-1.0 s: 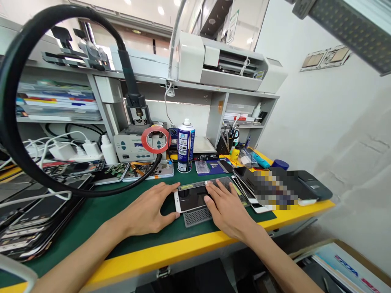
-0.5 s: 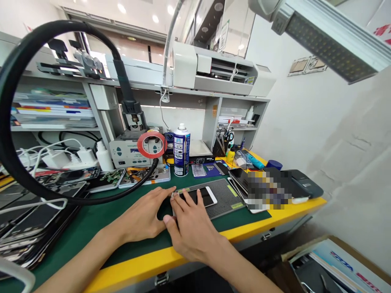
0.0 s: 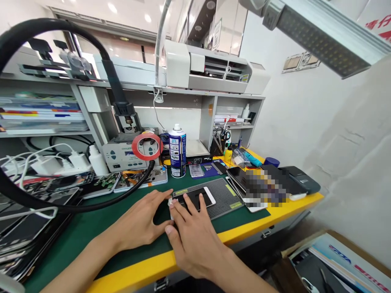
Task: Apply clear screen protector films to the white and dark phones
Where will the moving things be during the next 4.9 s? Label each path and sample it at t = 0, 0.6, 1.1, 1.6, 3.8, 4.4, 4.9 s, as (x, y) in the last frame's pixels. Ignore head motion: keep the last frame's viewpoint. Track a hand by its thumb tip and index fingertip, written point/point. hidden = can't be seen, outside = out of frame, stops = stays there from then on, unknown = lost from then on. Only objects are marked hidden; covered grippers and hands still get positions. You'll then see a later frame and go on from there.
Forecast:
small white cleaning wipe: (172, 201) (203, 193) (198, 198) (169, 209) (186, 207) (207, 199) (208, 198)
left hand: (169, 219)/(173, 190) (174, 218)/(175, 192) (172, 218)/(176, 192) (166, 220)/(176, 190) (170, 219)/(172, 193) (170, 217)/(173, 196) (169, 216)/(173, 198)
right hand: (170, 227)/(168, 206) (208, 217)/(202, 196) (200, 228)/(195, 203) (162, 243)/(165, 216) (188, 231)/(185, 214) (214, 222)/(205, 202) (216, 221)/(208, 200)

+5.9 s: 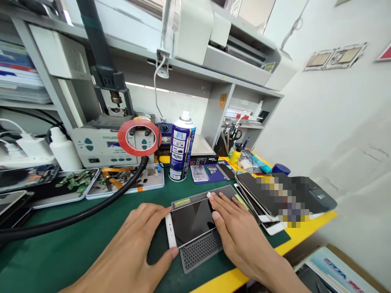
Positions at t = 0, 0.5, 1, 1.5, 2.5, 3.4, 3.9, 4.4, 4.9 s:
small white cleaning wipe: (210, 195) (188, 202) (163, 216) (162, 239) (227, 215) (242, 156) (237, 161) (232, 166) (228, 170)
left hand: (169, 243)/(175, 211) (170, 247)/(169, 203) (165, 244)/(168, 199) (167, 253)/(173, 203) (174, 261)/(172, 202) (173, 265)/(174, 206) (174, 268)/(174, 206) (171, 257)/(172, 205) (167, 242)/(172, 202)
right hand: (217, 215)/(207, 198) (189, 231)/(184, 206) (168, 256)/(154, 228) outside/(154, 255) (237, 251)/(224, 219) (246, 153)/(237, 159) (229, 156)/(229, 153) (221, 152)/(220, 167) (204, 174)/(202, 195)

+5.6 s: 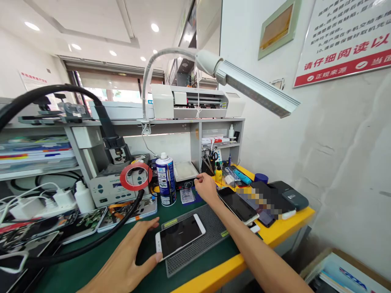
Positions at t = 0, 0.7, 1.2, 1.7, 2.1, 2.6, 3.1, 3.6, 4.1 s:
clear screen protector: hidden hidden hidden hidden (190, 163) (137, 188) (141, 199) (138, 204) (133, 214)
translucent backing film: hidden hidden hidden hidden (190, 163) (135, 189) (138, 200) (135, 205) (131, 215)
left hand: (155, 250)/(158, 218) (145, 241)/(149, 215) (144, 245)/(149, 218) (144, 245)/(150, 220) (145, 234)/(151, 221) (141, 199)/(134, 181) (135, 203)/(143, 194) (133, 203)/(131, 189) (146, 209)/(139, 188)

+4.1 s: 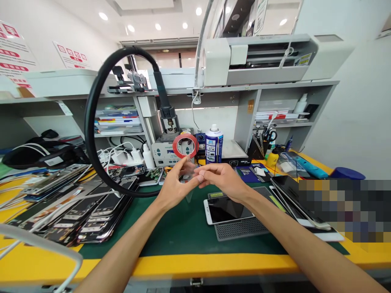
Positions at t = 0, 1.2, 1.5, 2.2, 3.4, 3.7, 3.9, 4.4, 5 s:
clear screen protector: (190, 177) (180, 168) (173, 155) (174, 161) (178, 170) (190, 180) (191, 182) (193, 182) (199, 173)
translucent backing film: (191, 177) (204, 161) (230, 144) (235, 145) (234, 145) (233, 148) stops
left hand: (201, 176)/(193, 156) (167, 163)/(170, 165) (161, 160)/(161, 161) (170, 158)/(170, 154) (171, 162)/(173, 164) (179, 171)/(178, 174) (181, 174)/(177, 178) (184, 174)/(183, 175) (182, 161)/(193, 173)
right hand: (200, 172)/(194, 173) (220, 159)/(215, 160) (249, 142)/(246, 143) (246, 138)/(245, 138) (244, 143)/(241, 142) (226, 195)/(210, 167) (224, 213)/(207, 170) (216, 200)/(210, 170) (218, 186)/(216, 161)

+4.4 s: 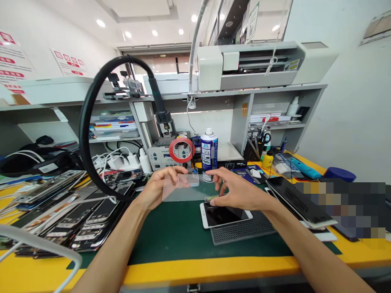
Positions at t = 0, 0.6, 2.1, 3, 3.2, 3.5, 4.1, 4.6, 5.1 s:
clear screen protector: (188, 186) (194, 177) (198, 177) (228, 163) (229, 156) (236, 153) (226, 178) (213, 192) (208, 199)
white smartphone: (225, 213) (225, 213) (225, 213) (226, 211) (225, 211) (224, 209) (218, 207) (208, 207) (208, 207)
gray honeycomb mat: (241, 217) (241, 217) (241, 217) (244, 216) (244, 216) (243, 214) (238, 213) (228, 213) (228, 211)
left hand: (179, 178)/(178, 180) (176, 166)/(188, 177) (187, 187)/(190, 180) (222, 249)/(220, 197) (221, 241)/(218, 194) (220, 237)/(218, 194) (210, 234)/(212, 190) (195, 237)/(197, 186) (190, 190)/(190, 191)
right hand: (211, 204)/(205, 174) (213, 189)/(211, 165) (215, 191)/(212, 165) (245, 177)/(240, 157) (251, 174)/(244, 156) (262, 167)/(255, 150) (251, 190)/(238, 168) (238, 200)/(227, 179) (229, 208)/(219, 186)

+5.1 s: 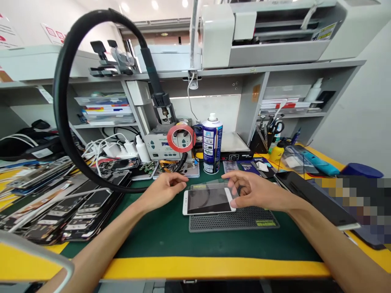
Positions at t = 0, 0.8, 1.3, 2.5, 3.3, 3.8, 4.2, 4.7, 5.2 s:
left hand: (189, 182)/(189, 183) (187, 188)/(188, 192) (187, 188)/(188, 193) (190, 192)/(188, 193) (192, 192)/(189, 194) (190, 192)/(189, 193) (192, 191)/(189, 194) (191, 192)/(189, 194) (192, 193)/(190, 190)
right hand: (232, 205)/(222, 180) (226, 208)/(219, 184) (226, 210)/(220, 186) (225, 210)/(220, 186) (226, 212)/(221, 186) stops

